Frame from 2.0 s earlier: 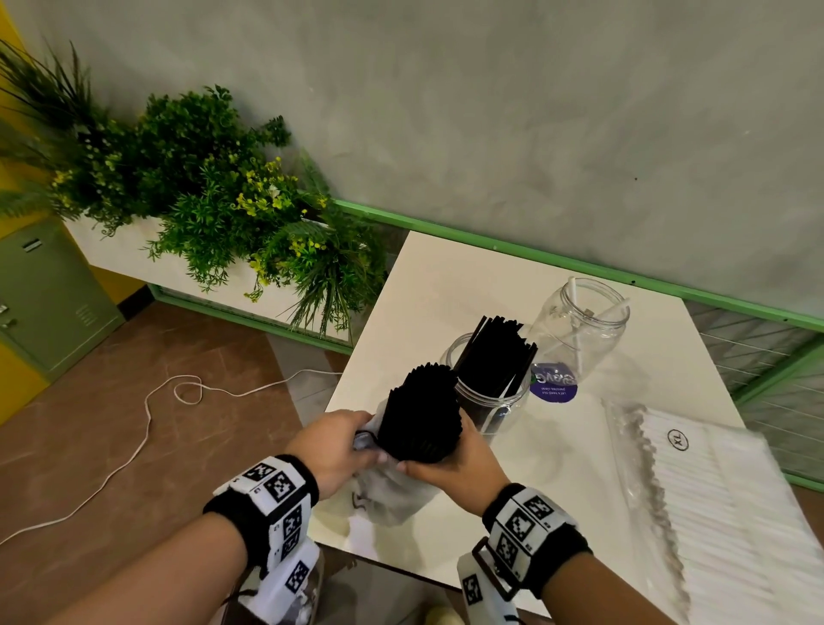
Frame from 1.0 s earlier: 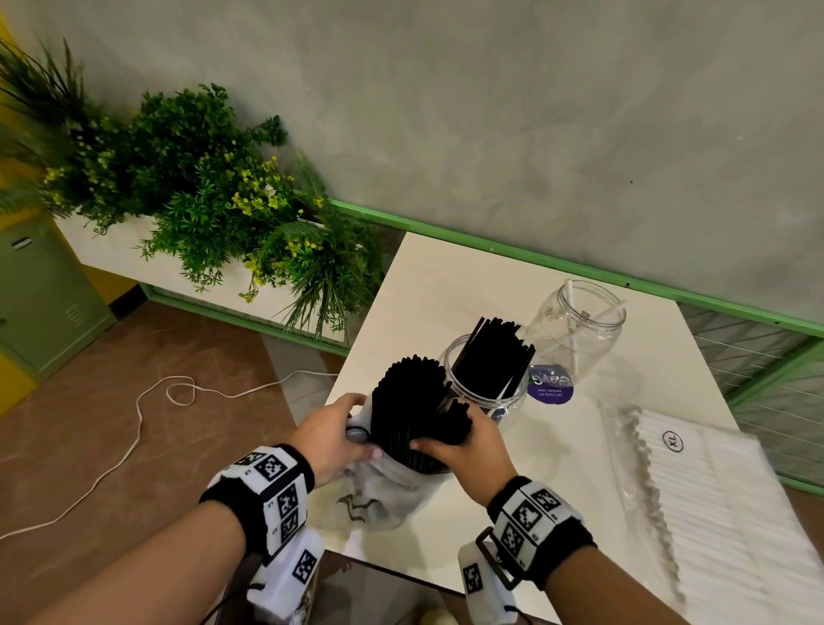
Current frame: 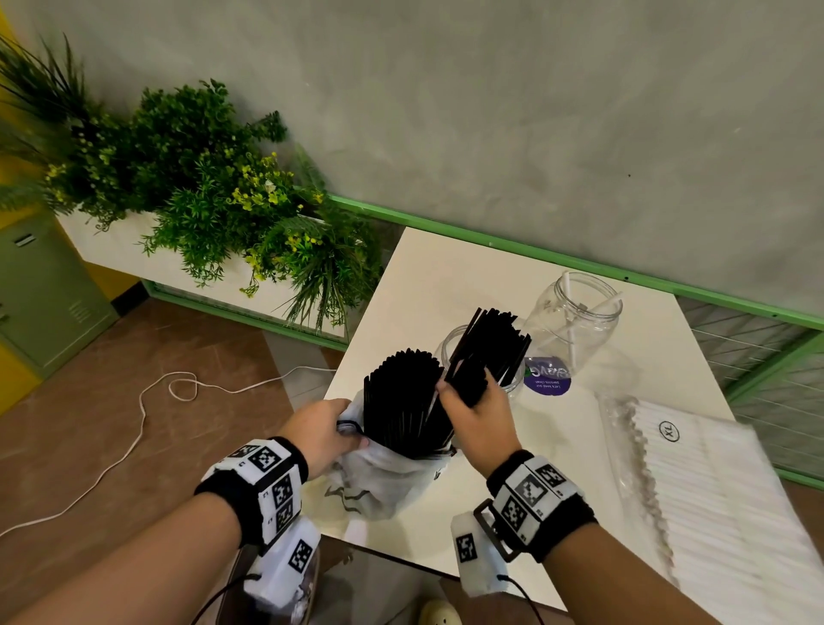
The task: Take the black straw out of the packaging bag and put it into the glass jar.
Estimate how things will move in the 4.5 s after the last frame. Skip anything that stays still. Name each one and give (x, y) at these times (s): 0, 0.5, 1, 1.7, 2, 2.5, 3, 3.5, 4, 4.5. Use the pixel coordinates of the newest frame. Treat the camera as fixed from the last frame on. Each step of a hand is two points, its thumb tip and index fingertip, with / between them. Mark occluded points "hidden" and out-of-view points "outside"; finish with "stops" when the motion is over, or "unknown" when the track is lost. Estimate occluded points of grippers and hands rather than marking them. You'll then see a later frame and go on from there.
handful of black straws: (461, 393) (482, 372) (498, 360) (540, 307) (498, 331) (485, 352) (508, 351) hidden hidden hidden
left hand: (366, 438)/(351, 431) (362, 440)/(347, 431) (357, 442)/(354, 430) (354, 447)/(358, 432) (355, 447)/(356, 432) (352, 446)/(352, 430) (354, 445)/(353, 429) stops
right hand: (439, 383)/(443, 376) (490, 336)/(539, 279) (509, 312)/(534, 264) (569, 278)/(614, 241) (507, 304)/(530, 280) (476, 336)/(475, 327) (507, 335)/(527, 303) (508, 348)/(519, 322) (528, 335)/(523, 322) (479, 339)/(490, 306)

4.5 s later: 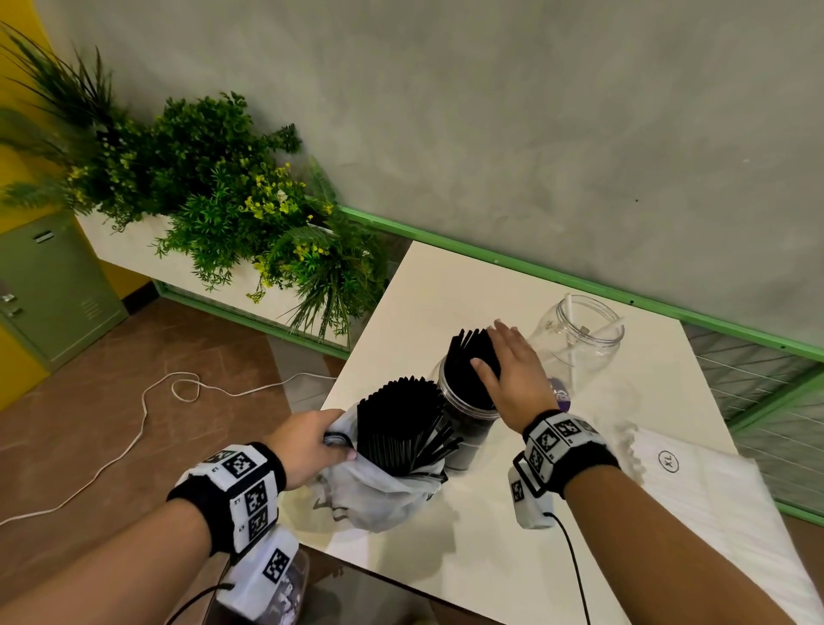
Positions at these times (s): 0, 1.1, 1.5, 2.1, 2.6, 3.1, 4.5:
left hand: (350, 454)/(351, 440) (345, 446)/(342, 436) (345, 447)/(342, 439) (342, 453)/(341, 440) (343, 454)/(342, 443) (344, 453)/(345, 443) (346, 436)/(356, 430)
right hand: (477, 358)/(489, 326) (468, 336)/(471, 328) (474, 333)/(474, 323) (479, 330)/(480, 323) (486, 329)/(488, 320) (444, 411)/(465, 352) (479, 333)/(488, 330)

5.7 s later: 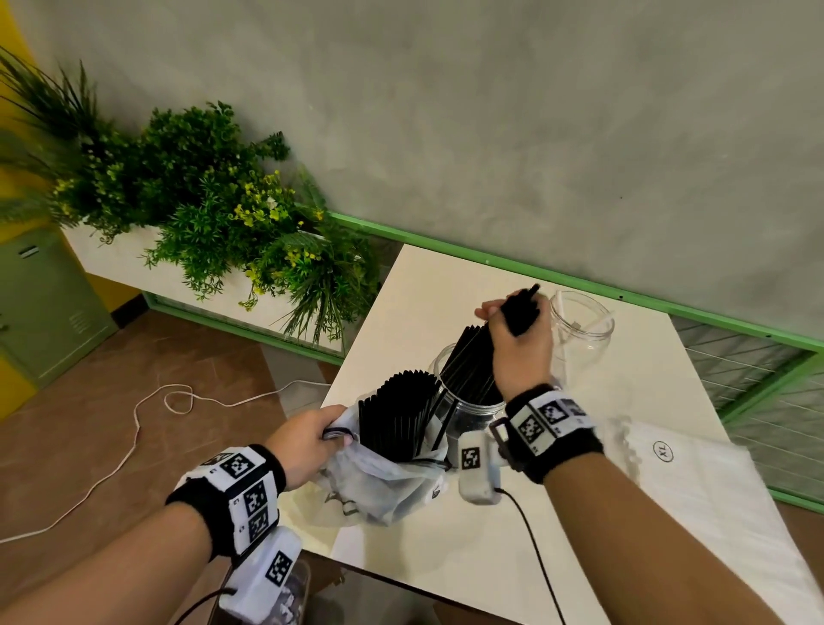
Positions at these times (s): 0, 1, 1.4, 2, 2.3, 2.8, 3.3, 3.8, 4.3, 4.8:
large bundle of black straws: (399, 414) (388, 411) (387, 410) stops
handful of black straws: (491, 348) (479, 363) hidden hidden hidden hidden hidden hidden hidden hidden
left hand: (344, 437)/(353, 434) (335, 434)/(339, 429) stops
right hand: (495, 311)/(507, 302) (460, 361)/(455, 349) (453, 357)/(450, 333) (515, 324)/(502, 318) (506, 328)/(499, 327) (503, 330)/(497, 328) (517, 315)/(506, 308) (466, 350)/(494, 312) (466, 329)/(476, 320) (466, 324)/(464, 327)

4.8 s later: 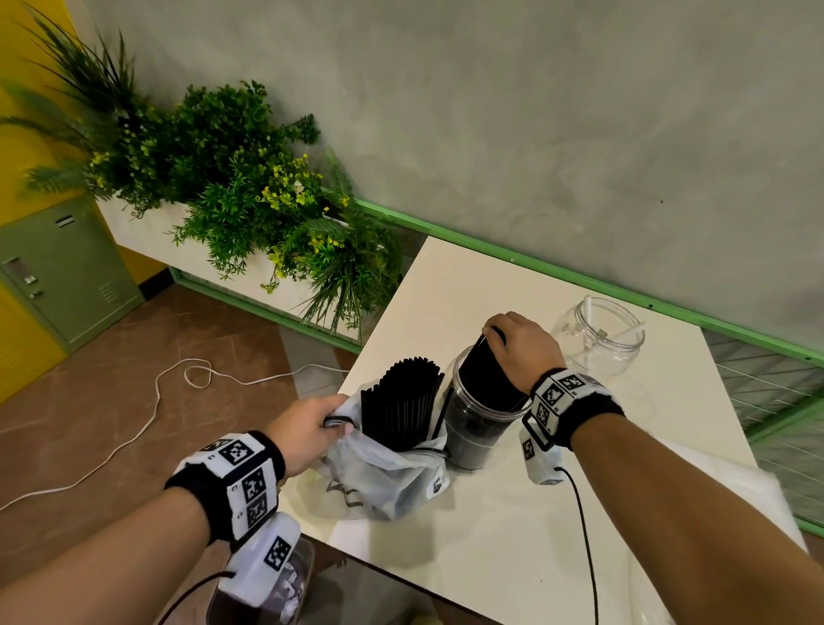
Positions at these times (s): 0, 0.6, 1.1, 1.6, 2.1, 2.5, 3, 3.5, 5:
translucent plastic packaging bag: (386, 475) (383, 477) (379, 484) (377, 490) (387, 478) (383, 502) (387, 490) (385, 490) (394, 476)
large bundle of black straws: (400, 403) (399, 404) (400, 416) (405, 420) (435, 416) (419, 424) (421, 426) (420, 420) (409, 405)
left hand: (348, 425)/(357, 419) (347, 426)/(358, 422) (344, 440)/(355, 434) (354, 440)/(359, 439) (378, 426)/(387, 434) (373, 442)/(377, 447) (369, 451)/(383, 449) (410, 461)/(405, 424) (374, 424)/(379, 412)
right hand: (490, 326)/(487, 329) (506, 333)/(502, 320) (447, 417)/(447, 421) (405, 459)/(446, 393) (407, 467)/(433, 418) (407, 485)/(437, 427) (399, 500)/(432, 415) (392, 475)/(429, 403) (388, 450)/(411, 410)

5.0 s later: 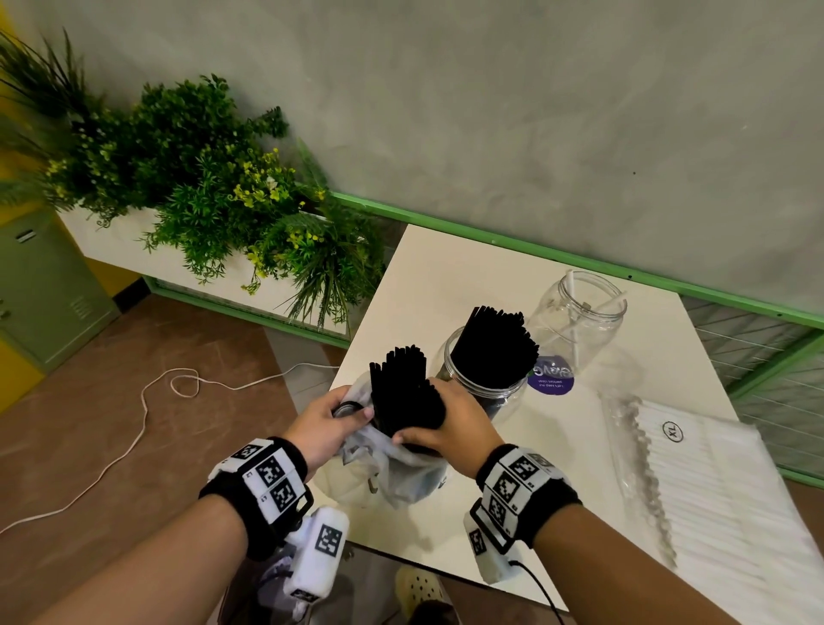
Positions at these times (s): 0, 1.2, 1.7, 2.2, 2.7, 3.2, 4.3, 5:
handful of black straws: (426, 410) (462, 361) (486, 346) (554, 307) (528, 327) (492, 342) hidden hidden
left hand: (370, 412)/(374, 401) (369, 406)/(373, 394) (370, 406)/(375, 394) (366, 406)/(369, 391) (361, 403)/(366, 390) (360, 399)/(364, 388) stops
right hand: (386, 437)/(406, 396) (455, 326)/(463, 318) (497, 308)/(527, 251) (586, 264)/(639, 218) (554, 291)/(587, 253) (481, 331)/(499, 309) (465, 319)/(462, 304) (440, 335)/(466, 290)

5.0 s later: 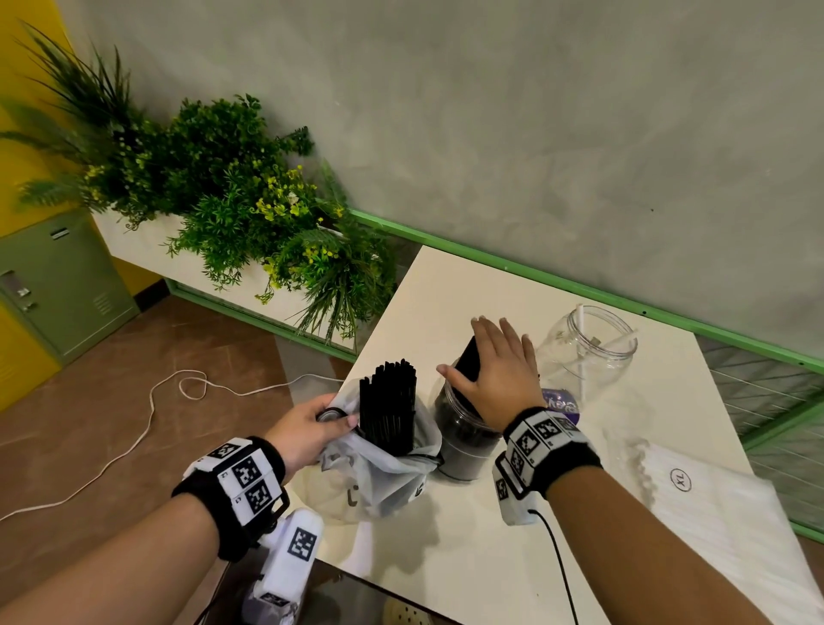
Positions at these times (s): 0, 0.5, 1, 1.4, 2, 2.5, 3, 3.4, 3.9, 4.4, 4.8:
right hand: (442, 363)/(472, 319) (464, 342)/(469, 343) (483, 372)/(519, 322) (468, 347)/(482, 334) (459, 357)/(465, 344) (481, 340)/(470, 338) (473, 367)/(480, 366) (487, 359)/(483, 336) (489, 358)/(480, 330) (472, 355)/(475, 350) (402, 419)/(425, 354)

